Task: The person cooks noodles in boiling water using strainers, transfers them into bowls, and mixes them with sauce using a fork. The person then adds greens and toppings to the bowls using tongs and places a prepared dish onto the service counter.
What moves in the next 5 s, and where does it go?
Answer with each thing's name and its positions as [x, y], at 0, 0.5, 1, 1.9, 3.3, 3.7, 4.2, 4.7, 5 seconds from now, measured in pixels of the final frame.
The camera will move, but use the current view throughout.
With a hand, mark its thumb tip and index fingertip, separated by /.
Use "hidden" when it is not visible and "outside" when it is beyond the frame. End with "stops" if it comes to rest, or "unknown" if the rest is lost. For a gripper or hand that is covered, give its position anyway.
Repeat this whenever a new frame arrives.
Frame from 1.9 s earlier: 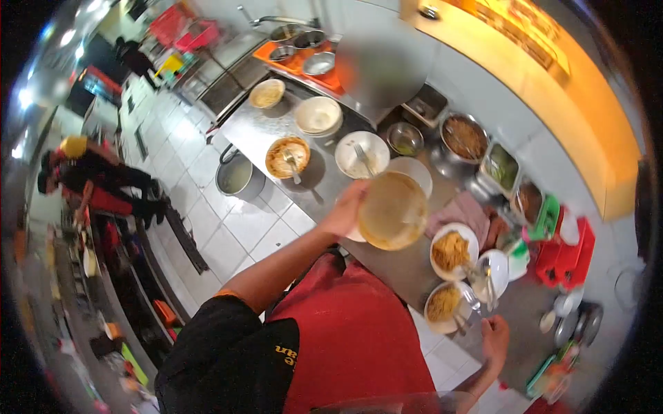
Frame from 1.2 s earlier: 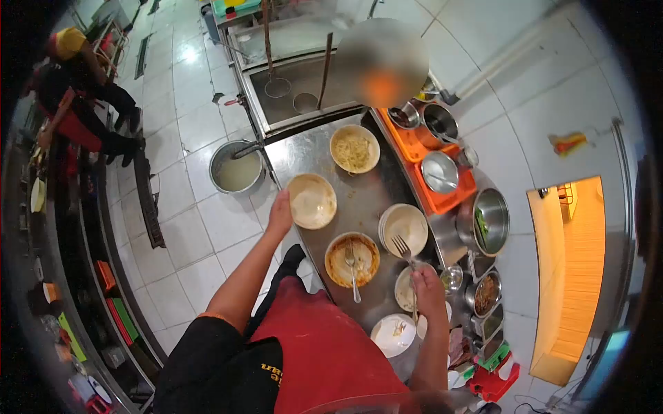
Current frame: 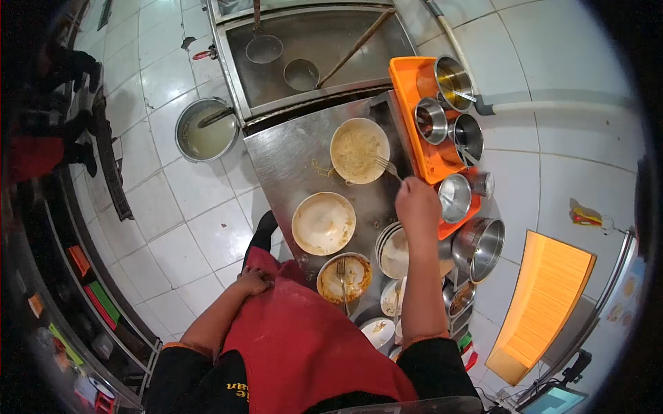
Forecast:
cream mixing bowl: [359, 151] [359, 151] [359, 151] [373, 155] [414, 326] [413, 350] [410, 366] [411, 372] [411, 374]
metal fork: [391, 170] [384, 166] [368, 165] hidden [420, 349] [434, 391] [420, 399] stops
portion of yellow noodles: [357, 154] [359, 153] [354, 151] [371, 159] [423, 333] [429, 367] [420, 383] stops
left hand: [272, 277]/[268, 270] [253, 273]/[254, 271] [249, 219]/[245, 211] [365, 155]/[362, 136] [431, 311]/[424, 310] [432, 337]/[423, 338] [426, 359]/[418, 358] [426, 367]/[420, 366] [426, 368]/[420, 367]
right hand: [400, 182]/[401, 186] [393, 179]/[390, 178] [374, 168]/[373, 174] [387, 181]/[393, 175] [421, 354]/[417, 357] [428, 398]/[424, 404] [418, 406]/[415, 409] stops

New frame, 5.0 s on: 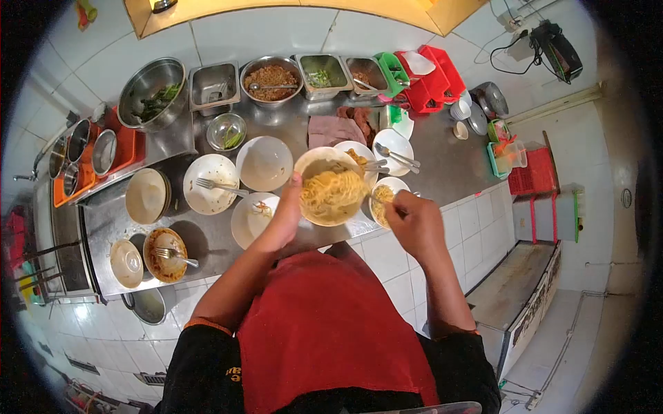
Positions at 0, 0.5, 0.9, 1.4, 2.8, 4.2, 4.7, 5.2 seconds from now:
cream mixing bowl: [329, 186] [349, 182] [339, 160] [322, 140] [299, 185] [341, 192] [404, 167] [412, 156]
metal fork: [373, 197] [370, 190] [360, 168] [396, 101] [340, 190] [373, 204] [456, 161] [458, 150]
portion of yellow noodles: [333, 189] [349, 184] [338, 164] [347, 114] [297, 186] [343, 196] [400, 168] [423, 151]
left hand: [298, 169]/[321, 169] [318, 171]/[329, 166] [307, 144]/[313, 139] [289, 118]/[310, 117] [261, 167]/[282, 180] [313, 174]/[318, 169] [385, 156]/[391, 152] [397, 146]/[404, 145]
right hand: [388, 201]/[397, 208] [387, 192]/[394, 196] [369, 166]/[378, 169] [401, 123]/[410, 134] [357, 194]/[370, 200] [381, 203]/[388, 211] [465, 167]/[471, 169] [465, 152]/[469, 158]

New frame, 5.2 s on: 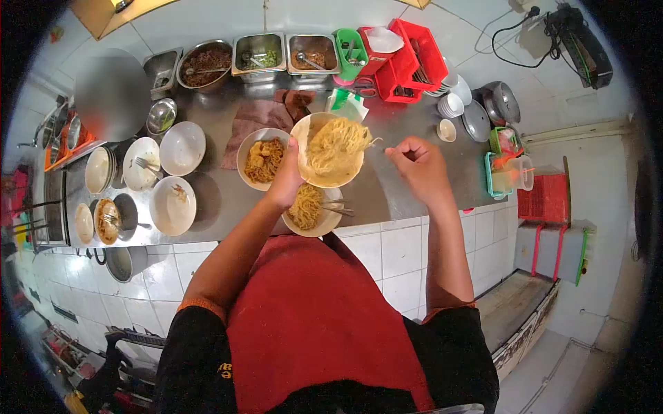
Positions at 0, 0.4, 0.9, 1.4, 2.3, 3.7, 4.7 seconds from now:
cream mixing bowl: [326, 150] [335, 143] [316, 142] [322, 136] [327, 134] [100, 185] [74, 196]
metal fork: [377, 146] [361, 160] [345, 149] [379, 136] [346, 151] hidden [152, 159]
portion of yellow noodles: [336, 145] [333, 144] [320, 143] stops
left hand: [291, 136]/[317, 135] [299, 129]/[320, 129] [286, 126]/[304, 138] [297, 115]/[307, 132] [324, 113]/[307, 125] [79, 207]/[92, 191] [65, 201]/[73, 202]
right hand: [388, 150]/[398, 160] [387, 161]/[399, 166] [354, 152]/[361, 156] [383, 138]/[392, 143] [351, 155]/[354, 162] [365, 151]/[372, 152] [154, 140]/[159, 138]

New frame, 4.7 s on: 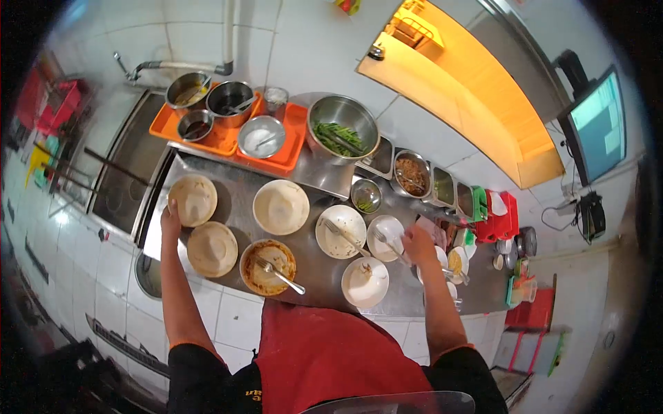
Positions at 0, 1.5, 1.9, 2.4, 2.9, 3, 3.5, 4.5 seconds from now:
large steel bowl of greens: [343, 129] [402, 214] [428, 253] [437, 257] [428, 258] [429, 259] [411, 252] [431, 273]
metal tongs: [342, 143] [433, 245] [437, 266] [438, 265] [449, 273] [458, 274] [444, 305] [460, 296]
left hand: [174, 196]/[175, 200] [388, 245]/[383, 225] [410, 283]/[396, 255] [420, 286]/[406, 255] [413, 285]/[404, 263] [415, 283]/[408, 264] [402, 278]/[396, 258] [416, 295]/[407, 275]
right hand: [404, 232]/[407, 233] [448, 257]/[450, 248] [448, 271]/[450, 267] [453, 272]/[451, 271] [464, 280]/[461, 281] [472, 283]/[469, 284] [452, 310]/[452, 311] [472, 302]/[473, 297]

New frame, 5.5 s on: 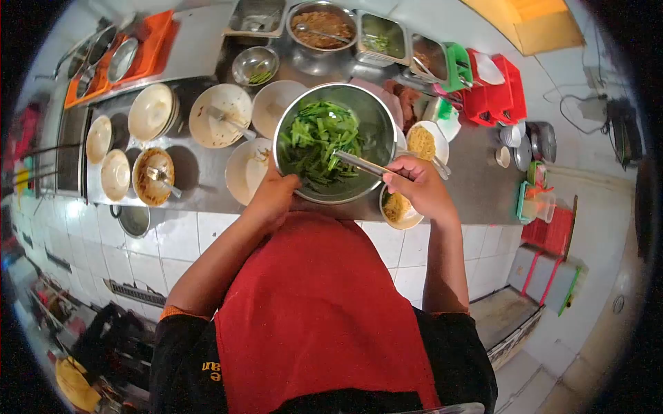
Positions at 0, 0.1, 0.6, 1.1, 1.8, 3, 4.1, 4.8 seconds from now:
large steel bowl of greens: [335, 143] [337, 141] [308, 119] [297, 128] [344, 135] [335, 115] [329, 122] [360, 131]
metal tongs: [363, 165] [376, 169] [439, 153] [431, 139] [348, 124] [442, 131] [429, 143] [366, 144]
left hand: [299, 178]/[293, 144] [304, 175]/[299, 145] [284, 159]/[284, 138] [274, 172]/[273, 156] [314, 169]/[302, 133] [305, 152]/[299, 124] [296, 156]/[295, 142] [318, 171]/[299, 124]
right hand: [385, 174]/[386, 176] [400, 179]/[399, 179] [448, 163]/[448, 165] [441, 147]/[445, 147] [357, 127]/[362, 121] [456, 150]/[455, 147] [438, 151]/[445, 151] [379, 155]/[386, 149]

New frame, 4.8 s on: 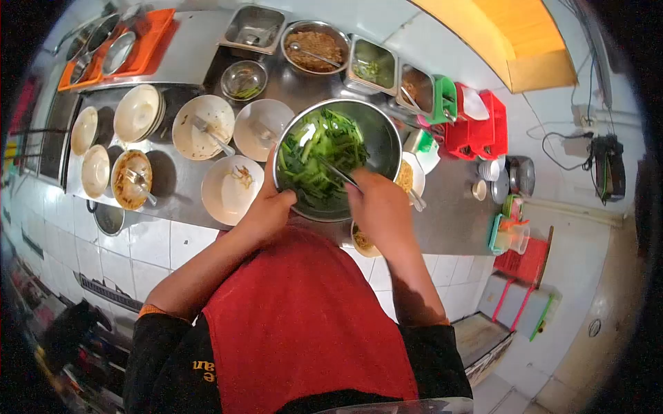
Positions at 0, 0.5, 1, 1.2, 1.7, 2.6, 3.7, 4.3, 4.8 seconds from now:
large steel bowl of greens: [338, 160] [334, 164] [333, 165] [330, 164] [324, 163] [307, 164] [278, 153] [272, 151] [256, 149]
metal tongs: [342, 176] [356, 170] [368, 173] [359, 192] [352, 188] [391, 237] [303, 197] [383, 232] [378, 247]
left hand: [292, 197]/[279, 147] [286, 198]/[271, 146] [284, 198]/[270, 145] [282, 198]/[268, 144] [280, 196]/[272, 154] [272, 198]/[278, 182] [231, 190]/[223, 144] [227, 182]/[236, 155] [214, 182]/[227, 153]
right hand: [353, 187]/[362, 182] [360, 182]/[370, 176] [374, 185]/[381, 173] [367, 199]/[375, 192] [370, 198]/[372, 191] [397, 245]/[404, 245] [315, 206]/[322, 199] [391, 261]/[392, 257] [377, 255]/[382, 255]

